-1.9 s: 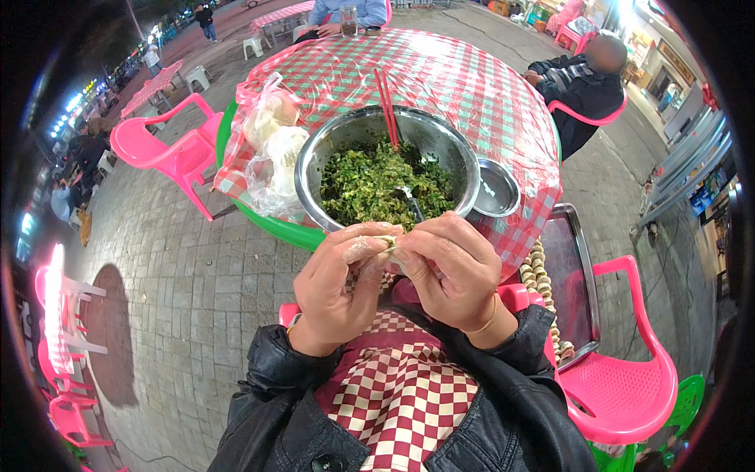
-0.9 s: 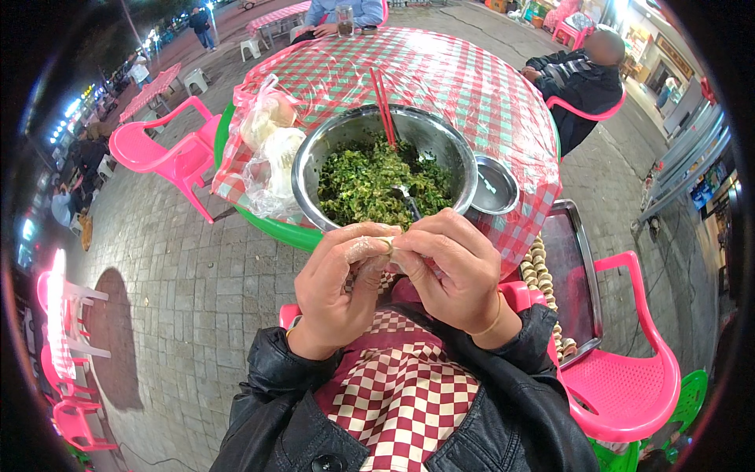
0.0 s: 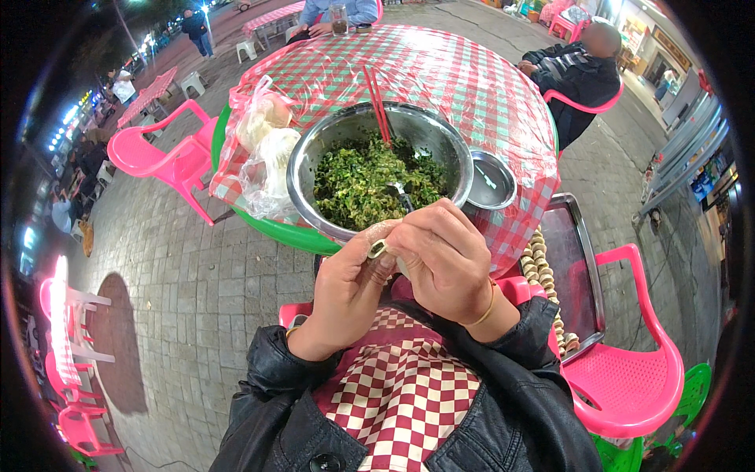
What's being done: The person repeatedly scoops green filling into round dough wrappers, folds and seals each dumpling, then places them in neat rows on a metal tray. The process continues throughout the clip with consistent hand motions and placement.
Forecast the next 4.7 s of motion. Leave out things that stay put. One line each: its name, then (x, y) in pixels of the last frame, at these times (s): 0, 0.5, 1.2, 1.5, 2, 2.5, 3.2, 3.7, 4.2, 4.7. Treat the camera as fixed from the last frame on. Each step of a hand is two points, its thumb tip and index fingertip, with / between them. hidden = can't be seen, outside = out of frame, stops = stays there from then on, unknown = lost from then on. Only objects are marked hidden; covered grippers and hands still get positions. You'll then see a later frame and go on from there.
folded dumpling: (381, 248) (386, 252) (386, 260) (385, 259) (384, 253) (379, 247) (365, 240) (368, 232) (576, 192) (572, 308)
left hand: (388, 255)/(394, 221) (387, 256)/(395, 226) (385, 266)/(394, 246) (382, 261)/(388, 243) (381, 252)/(382, 226) (382, 246)/(380, 218) (374, 242)/(371, 220) (376, 237)/(366, 211) (347, 222)/(357, 233) (277, 217)/(279, 208)
right hand: (398, 245)/(396, 232) (400, 249)/(391, 235) (390, 258)/(380, 242) (393, 256)/(383, 238) (391, 242)/(393, 230) (394, 239)/(394, 226) (389, 241)/(392, 224) (388, 244)/(393, 206) (573, 193)/(567, 177) (571, 308)/(574, 305)

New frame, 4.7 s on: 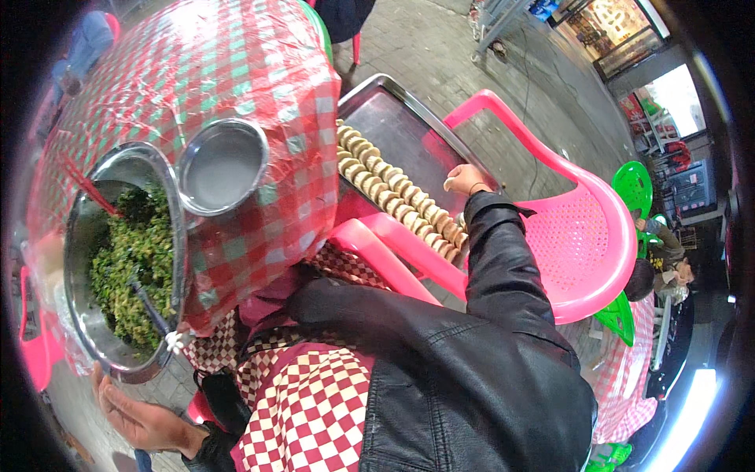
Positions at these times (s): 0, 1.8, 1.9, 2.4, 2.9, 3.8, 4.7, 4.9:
folded dumpling: (449, 184) hidden hidden hidden hidden hidden (465, 217) (465, 217)
left hand: (107, 389)/(102, 374) (97, 367)/(83, 345) (105, 388)/(92, 370) (89, 351)/(81, 344) (94, 321)/(85, 319) (98, 311)/(90, 306) (72, 237)/(70, 228) (76, 230)/(75, 218)
right hand: (448, 185)/(449, 180) (448, 182)/(449, 182) (449, 158)/(447, 158) (269, 267)/(244, 254) (205, 324)/(178, 324) (206, 320)/(174, 323) (133, 292)/(108, 236) (126, 291)/(106, 235)

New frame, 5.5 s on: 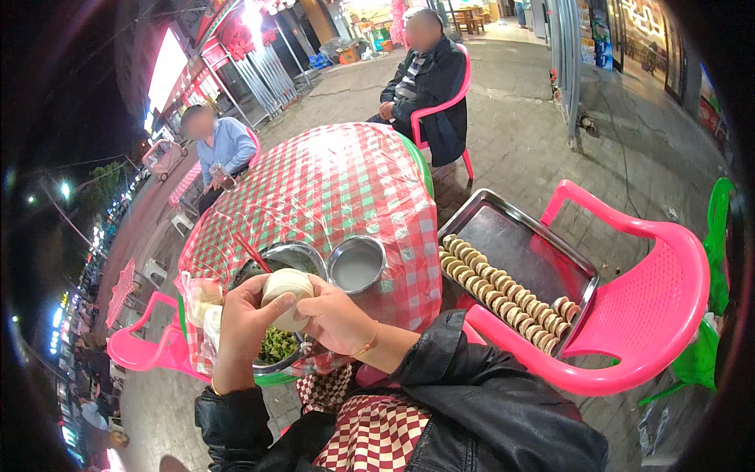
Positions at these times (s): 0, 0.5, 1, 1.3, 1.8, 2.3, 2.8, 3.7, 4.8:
stack of round dough wrappers: (288, 297) (277, 293) (275, 301) (275, 298) (288, 311) (278, 298) (272, 306) (281, 317) (275, 319)
left hand: (290, 296)/(286, 279) (267, 282)/(268, 273) (275, 300)/(272, 281) (266, 288)/(265, 277) (287, 310)/(281, 293) (266, 286)/(266, 280) (253, 293)/(263, 283) (262, 302)/(273, 293) (264, 311)/(270, 304)
right hand: (296, 310)/(281, 278) (289, 324)/(270, 291) (288, 328)/(272, 287) (288, 330)/(275, 286) (291, 335)/(276, 300) (284, 340)/(270, 301) (293, 340)/(282, 299) (295, 348)/(278, 307) (301, 302)/(286, 299)

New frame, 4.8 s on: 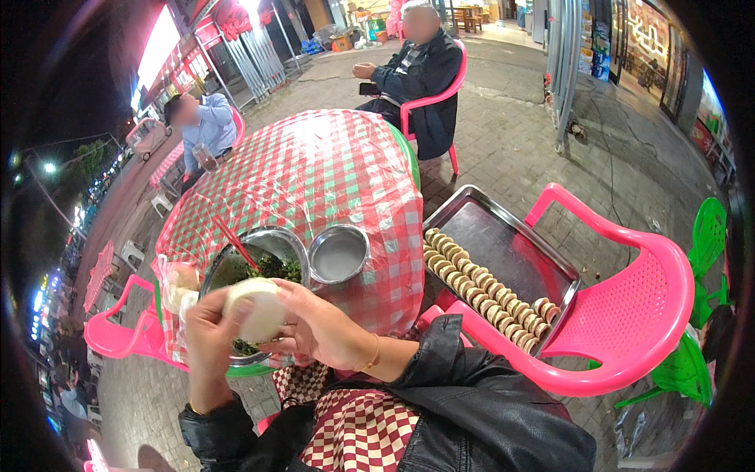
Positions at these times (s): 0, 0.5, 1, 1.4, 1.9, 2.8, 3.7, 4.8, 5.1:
stack of round dough wrappers: (255, 309) (246, 301) (170, 374) (198, 334) stops
left hand: (243, 300)/(248, 292) (231, 289)/(235, 282) (169, 369)/(169, 365) (204, 326)/(204, 322) (210, 327)/(201, 322) (203, 339)/(197, 339) (169, 311)/(165, 316) (205, 334)/(197, 321) (206, 338)/(195, 325)
right hand: (282, 291)/(266, 288) (292, 283)/(263, 300) (330, 289)/(311, 281) (320, 312)/(307, 305) (321, 321)/(297, 318) (334, 319)/(309, 313) (329, 325)/(303, 319) (375, 287)/(362, 270) (373, 284)/(362, 267)

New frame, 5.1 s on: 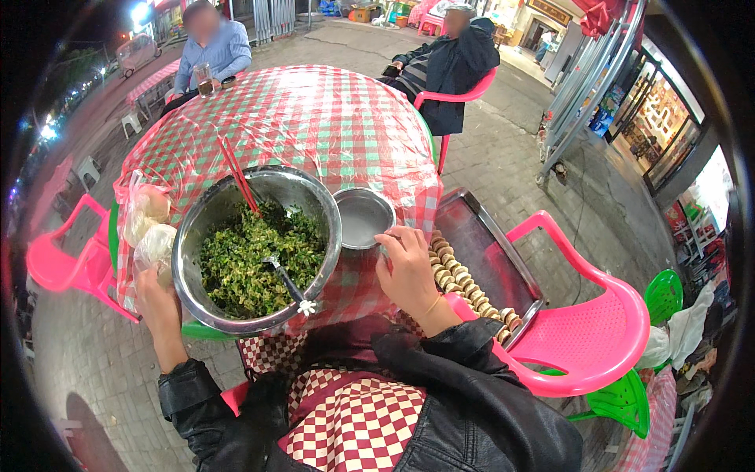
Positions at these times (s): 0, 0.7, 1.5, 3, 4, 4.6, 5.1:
single round dough wrapper: hidden hidden (291, 280) (277, 295) (206, 306) (214, 304) (228, 301)
black-handled metal spoon: (289, 283) (289, 283) hidden hidden (322, 233) (329, 244) (258, 298)
left hand: (166, 284)/(156, 267) (151, 273)/(146, 275) (240, 270)/(279, 242) (230, 283)/(268, 251) (163, 303)/(190, 273) (175, 301)/(201, 272) (192, 295)/(214, 266)
right hand: (385, 258)/(380, 238) (385, 245)/(373, 226) (294, 322)/(282, 282) (299, 322)/(295, 274) (330, 230)/(330, 222) (346, 220)/(340, 228) (284, 305)/(269, 297)

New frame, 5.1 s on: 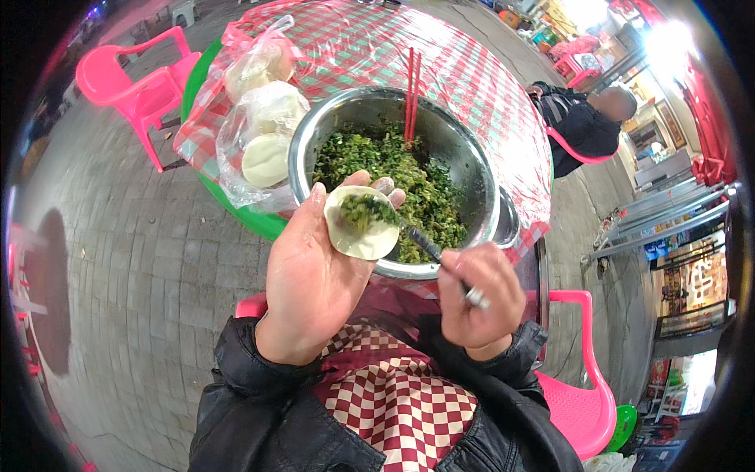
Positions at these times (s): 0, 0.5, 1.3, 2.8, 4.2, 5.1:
single round dough wrapper: (362, 222) (356, 216) (352, 219) (361, 219) (383, 235) (350, 214)
black-handled metal spoon: (425, 244) (428, 245) (490, 225) (464, 237) hidden hidden
left hand: (315, 187)/(367, 172) (305, 187)/(358, 169) (301, 188)/(353, 171) (310, 187)/(367, 168) (336, 190)/(397, 182) (298, 178)/(356, 161)
right hand: (439, 266)/(447, 253) (444, 278)/(453, 271) (522, 229)/(511, 223) (484, 257)/(488, 241) (422, 249)/(430, 242) (428, 252)/(407, 247)

